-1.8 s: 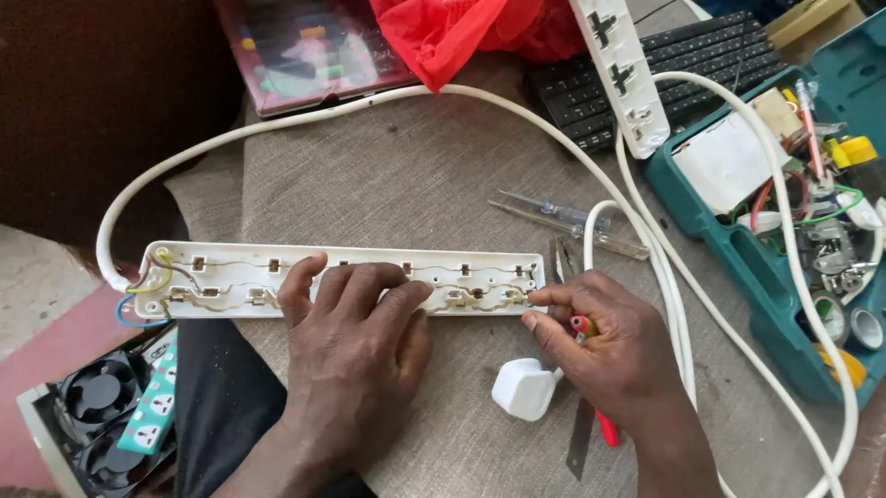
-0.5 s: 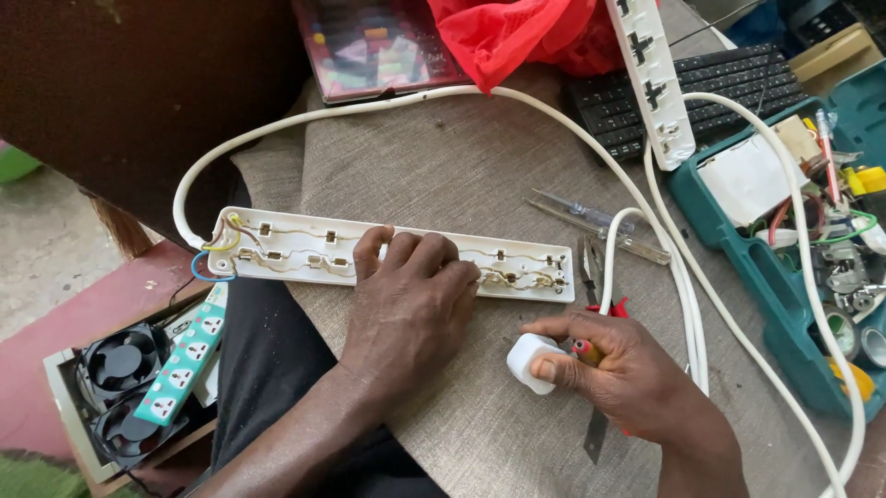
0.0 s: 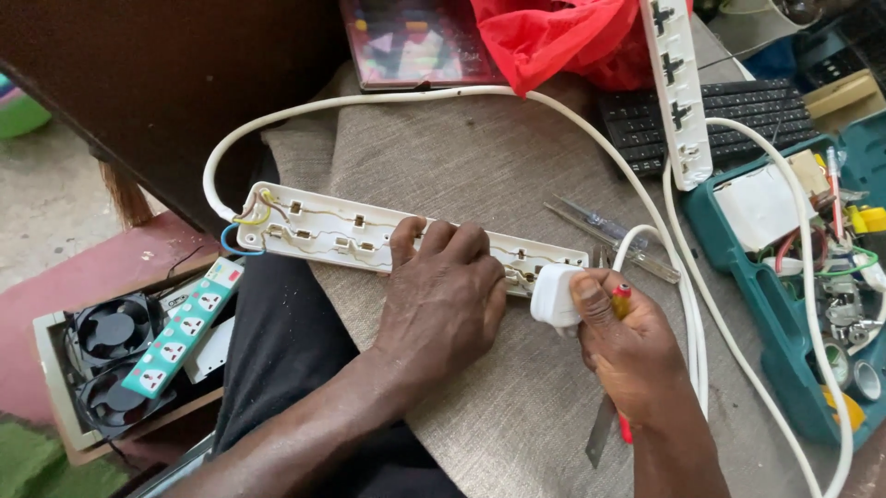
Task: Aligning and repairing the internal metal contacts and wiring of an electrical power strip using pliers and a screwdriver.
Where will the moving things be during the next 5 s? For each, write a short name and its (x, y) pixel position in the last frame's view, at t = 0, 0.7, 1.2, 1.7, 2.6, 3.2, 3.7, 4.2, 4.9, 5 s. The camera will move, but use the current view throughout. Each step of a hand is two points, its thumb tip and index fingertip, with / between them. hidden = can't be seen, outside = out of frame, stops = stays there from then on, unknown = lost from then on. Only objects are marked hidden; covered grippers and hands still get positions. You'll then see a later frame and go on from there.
white three-pin plug: (558, 295) (550, 290) (553, 283) (548, 277) (516, 357) stops
yellow screwdriver with red cap: (620, 300) (622, 302) (625, 299) (620, 290) (599, 358) (592, 400) (580, 423) stops
red-handled pliers: (622, 415) (622, 415) (622, 415) (622, 415) (622, 415) (622, 415) (654, 327) (739, 344) (741, 354) (761, 322)
left hand: (509, 282)/(491, 283) (496, 287)/(484, 277) (492, 286)/(484, 274) (482, 285)/(489, 275) (482, 285)/(485, 282) (497, 278)/(500, 280) (506, 278)/(503, 276) stops
right hand: (584, 282)/(563, 285) (576, 278)/(559, 284) (576, 269)/(561, 281) (567, 259)/(551, 258) (530, 333)/(520, 327) (567, 407)/(561, 385) (600, 335)/(640, 313) (737, 358)/(695, 336) (769, 400)/(702, 324) (793, 423)/(714, 317)

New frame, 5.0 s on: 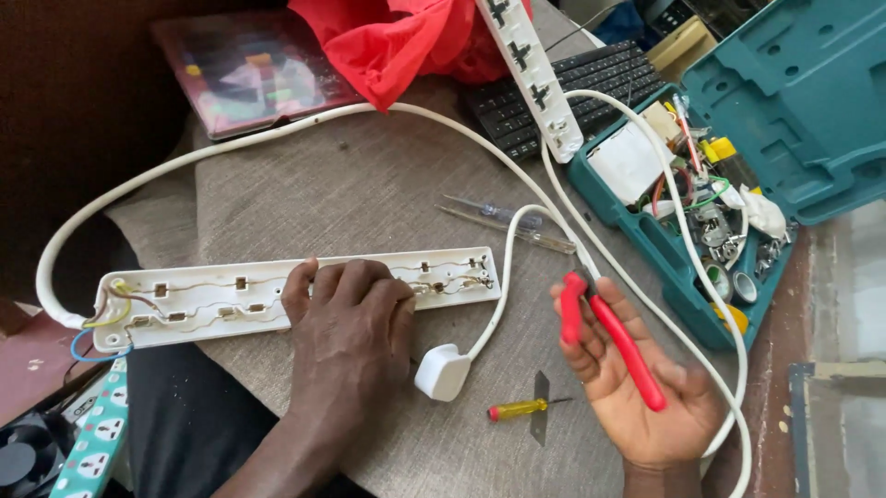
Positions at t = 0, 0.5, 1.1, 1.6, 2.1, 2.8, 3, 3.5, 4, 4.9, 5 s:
red-handled pliers: (595, 311) (605, 325) (655, 311) (630, 293) (587, 227) (495, 245) (471, 249) (446, 249) (442, 252) stops
left hand: (410, 301)/(408, 300) (407, 301)/(405, 298) (409, 300)/(406, 298) (409, 299)/(406, 297) (402, 299)/(399, 302) (397, 298)/(391, 301) (393, 297)/(391, 306) (391, 299)/(388, 299) (390, 296)/(385, 298) stops
right hand: (671, 367)/(599, 285) (615, 321)/(613, 293) (653, 273)/(617, 307) (719, 274)/(593, 240) (572, 198)/(603, 203) (473, 279)/(482, 163) (449, 290)/(455, 167) (427, 290)/(426, 171) (423, 289)/(424, 174) (422, 291)/(431, 174) (423, 289)/(431, 177)

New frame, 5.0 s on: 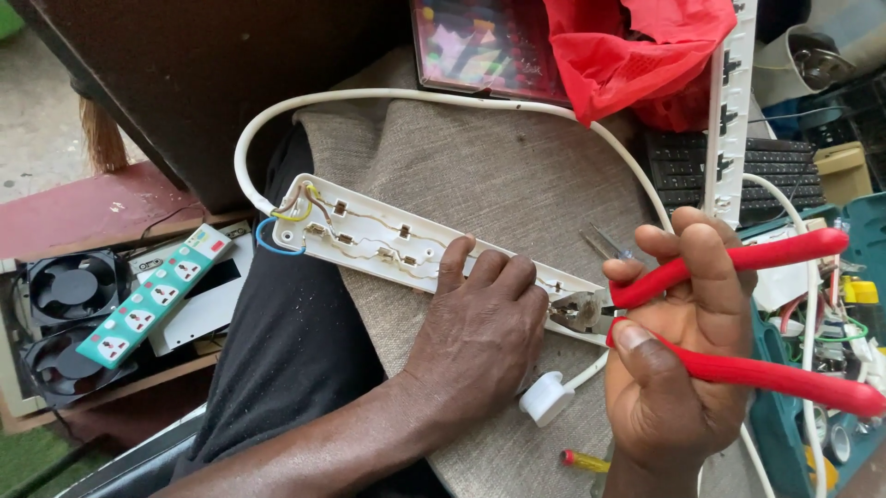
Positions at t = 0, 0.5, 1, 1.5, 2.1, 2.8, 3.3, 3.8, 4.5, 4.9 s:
red-handled pliers: (678, 315) (672, 317) (660, 319) (656, 315) (654, 327) (658, 328) (659, 329) (659, 329) (781, 412) (626, 405)
right hand: (627, 333)/(696, 229) (619, 324)/(673, 230) (615, 319)/(677, 313) (651, 315)/(725, 294) (735, 357)/(711, 255) (683, 333)/(717, 259) (684, 333)/(725, 262) (687, 333)/(726, 262) outside/(867, 343) (584, 406)/(611, 360)

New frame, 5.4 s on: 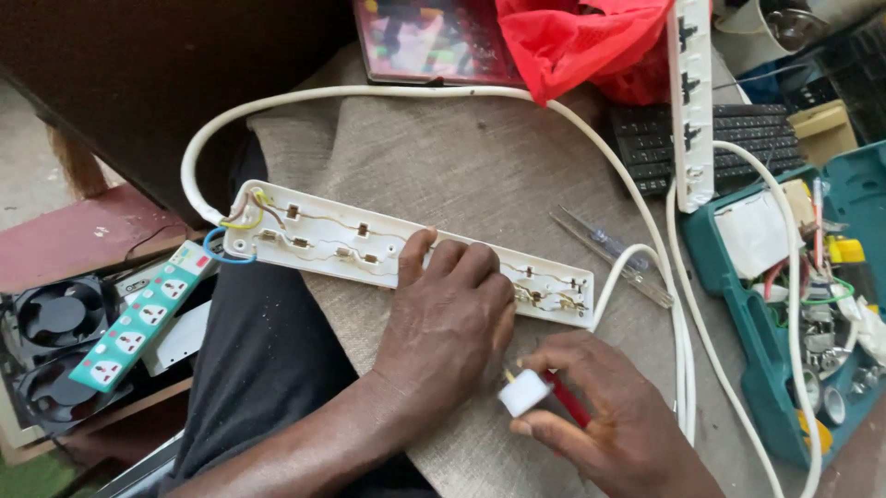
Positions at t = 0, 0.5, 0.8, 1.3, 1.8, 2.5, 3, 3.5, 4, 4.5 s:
white three-pin plug: (525, 391) (565, 306) (562, 301) (561, 298) (560, 296) (562, 302) (553, 301) (550, 310) stops
left hand: (511, 298)/(500, 297) (493, 296)/(496, 298) (495, 296)/(500, 301) (495, 301)/(500, 307) (497, 298)/(499, 307) (499, 294)/(502, 306) (499, 299)/(501, 301) (505, 294)/(503, 292) stops
right hand: (516, 423)/(530, 368) (586, 304)/(567, 277) (579, 295)/(561, 281) (579, 291)/(565, 280) (577, 286)/(560, 281) (588, 293)/(572, 280) (582, 297)/(568, 277) (567, 311)/(562, 288) (550, 318)/(564, 284) (564, 314)/(564, 286)

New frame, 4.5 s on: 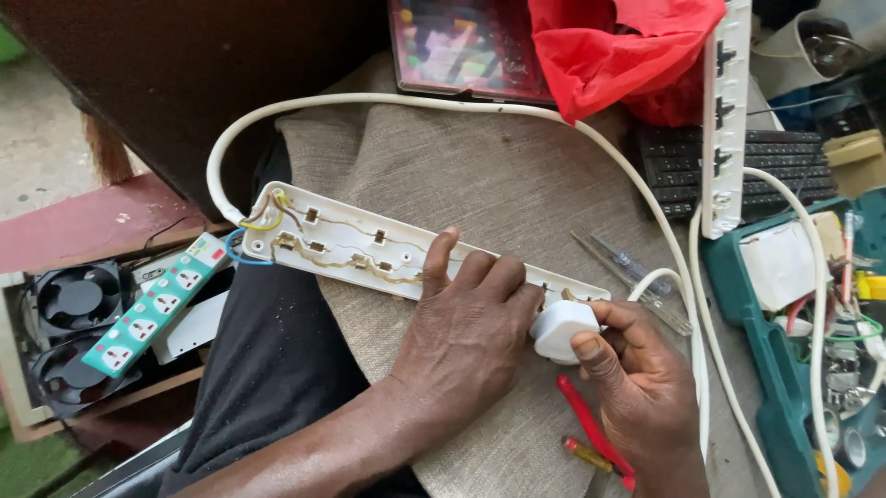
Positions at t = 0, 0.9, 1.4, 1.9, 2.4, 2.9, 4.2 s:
white three-pin plug: (565, 332) (524, 426) (515, 400) stops
red-handled pliers: (595, 432) (595, 432) (595, 432) (627, 453) (624, 451) (781, 483) (687, 322)
open white power strip base: (424, 266) (429, 267) (429, 267) (440, 271) (443, 276) (443, 274) (427, 265)
left hand: (526, 318)/(524, 315) (528, 324)/(538, 315) (536, 313)/(538, 317) (542, 320)/(548, 289) (460, 314)/(479, 281) (448, 308)/(460, 308) (469, 291)/(455, 298)
right hand: (582, 339)/(583, 309) (550, 434)/(531, 397) (677, 420)/(662, 394) (588, 475)/(620, 393) (617, 473)/(615, 443) (846, 426)/(795, 380) (657, 346)/(752, 224)

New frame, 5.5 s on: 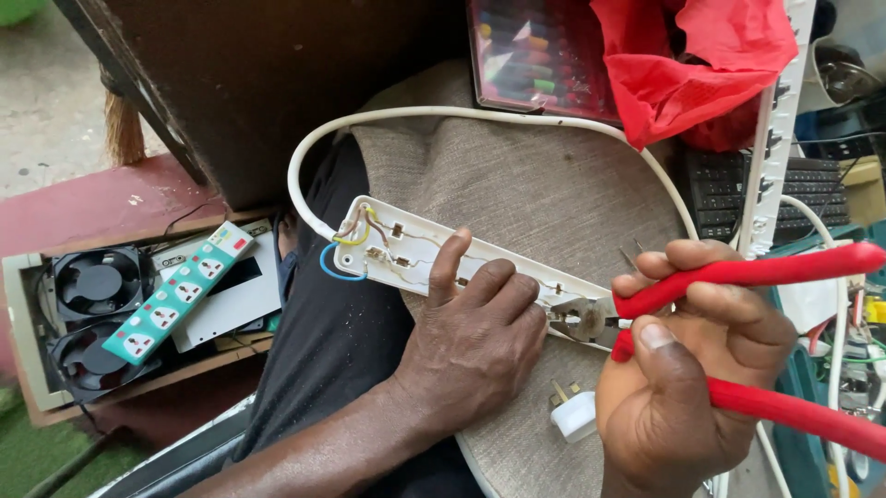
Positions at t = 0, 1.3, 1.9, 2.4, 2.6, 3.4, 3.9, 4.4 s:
red-handled pliers: (692, 329) (674, 333) (671, 332) (668, 333) (671, 330) (672, 334) (664, 336) (659, 338)
right hand: (645, 335)/(705, 294) (623, 322)/(642, 361) (629, 314)/(647, 357) (631, 312)/(650, 351) (626, 319)/(673, 332) (639, 331)/(679, 275) (629, 324)/(655, 292) (613, 322)/(637, 312)

